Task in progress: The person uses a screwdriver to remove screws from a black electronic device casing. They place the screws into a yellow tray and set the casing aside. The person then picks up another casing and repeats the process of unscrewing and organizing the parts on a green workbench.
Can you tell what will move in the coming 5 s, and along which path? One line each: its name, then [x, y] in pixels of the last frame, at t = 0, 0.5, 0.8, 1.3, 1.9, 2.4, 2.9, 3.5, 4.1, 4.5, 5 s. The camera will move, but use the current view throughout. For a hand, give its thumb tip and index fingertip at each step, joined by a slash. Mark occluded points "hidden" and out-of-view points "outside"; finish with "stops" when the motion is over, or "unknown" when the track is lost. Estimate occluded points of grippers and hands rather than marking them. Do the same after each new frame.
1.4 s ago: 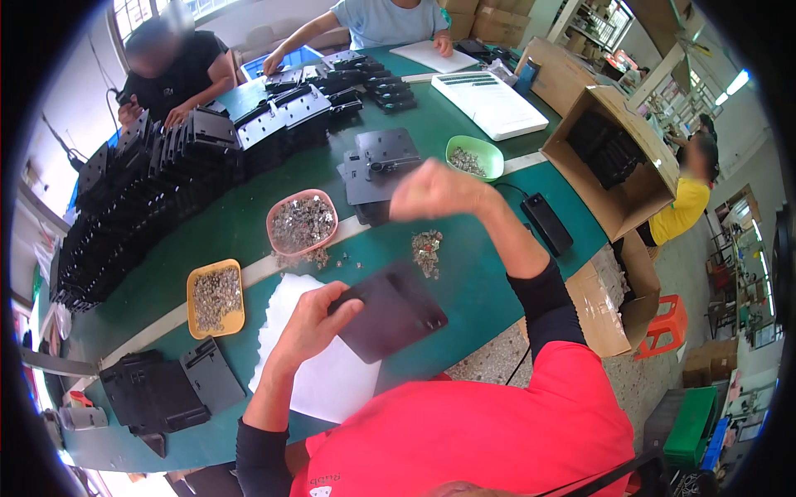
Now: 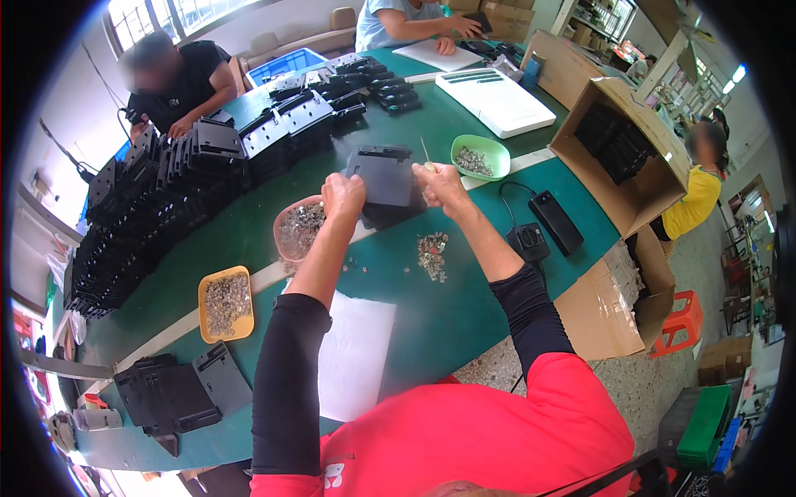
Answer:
black plastic casing: [223, 379] [223, 379] [223, 379] [223, 379] [223, 379] [223, 379] [223, 379] [232, 374] [242, 379] [320, 356] [319, 358]
small screwdriver: [428, 160] [426, 159] [424, 147] [427, 159] [425, 159] [432, 148] [439, 137] [440, 227] [436, 241] [452, 265] [439, 274]
left hand: [353, 178]/[345, 186] [351, 179]/[350, 187] [354, 181]/[351, 184] [374, 190]/[363, 191] [372, 195]/[367, 177] [375, 185]/[367, 176] [365, 223]/[325, 202] [229, 350]/[206, 340] [226, 346]/[213, 347] [315, 310]/[288, 317] [297, 334]/[286, 328]
right hand: [412, 165]/[423, 178] [414, 167]/[415, 170] [408, 155]/[410, 152] [416, 168]/[418, 177] [411, 167]/[416, 167] [411, 161]/[401, 153] [430, 135]/[423, 139] [429, 240]/[427, 235] [428, 252]/[427, 245] [450, 271]/[454, 265] [419, 288]/[421, 287]

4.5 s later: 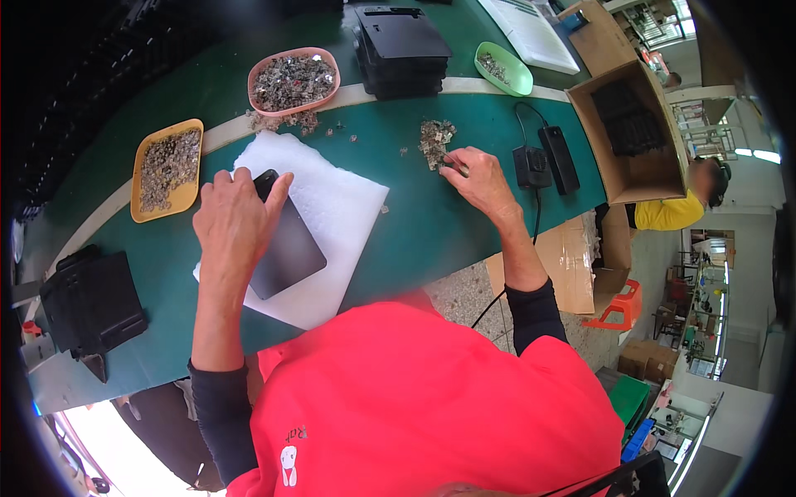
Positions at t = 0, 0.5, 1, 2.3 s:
small screwdriver: [450, 163] [445, 165] [337, 162] [331, 163]
left hand: [283, 178]/[244, 186] [251, 209]/[238, 202] [258, 224]/[245, 222] [265, 224]/[248, 222]
right hand: [447, 168]/[452, 164] [416, 175]/[417, 175] [305, 181]/[306, 180] [304, 177]/[311, 172]

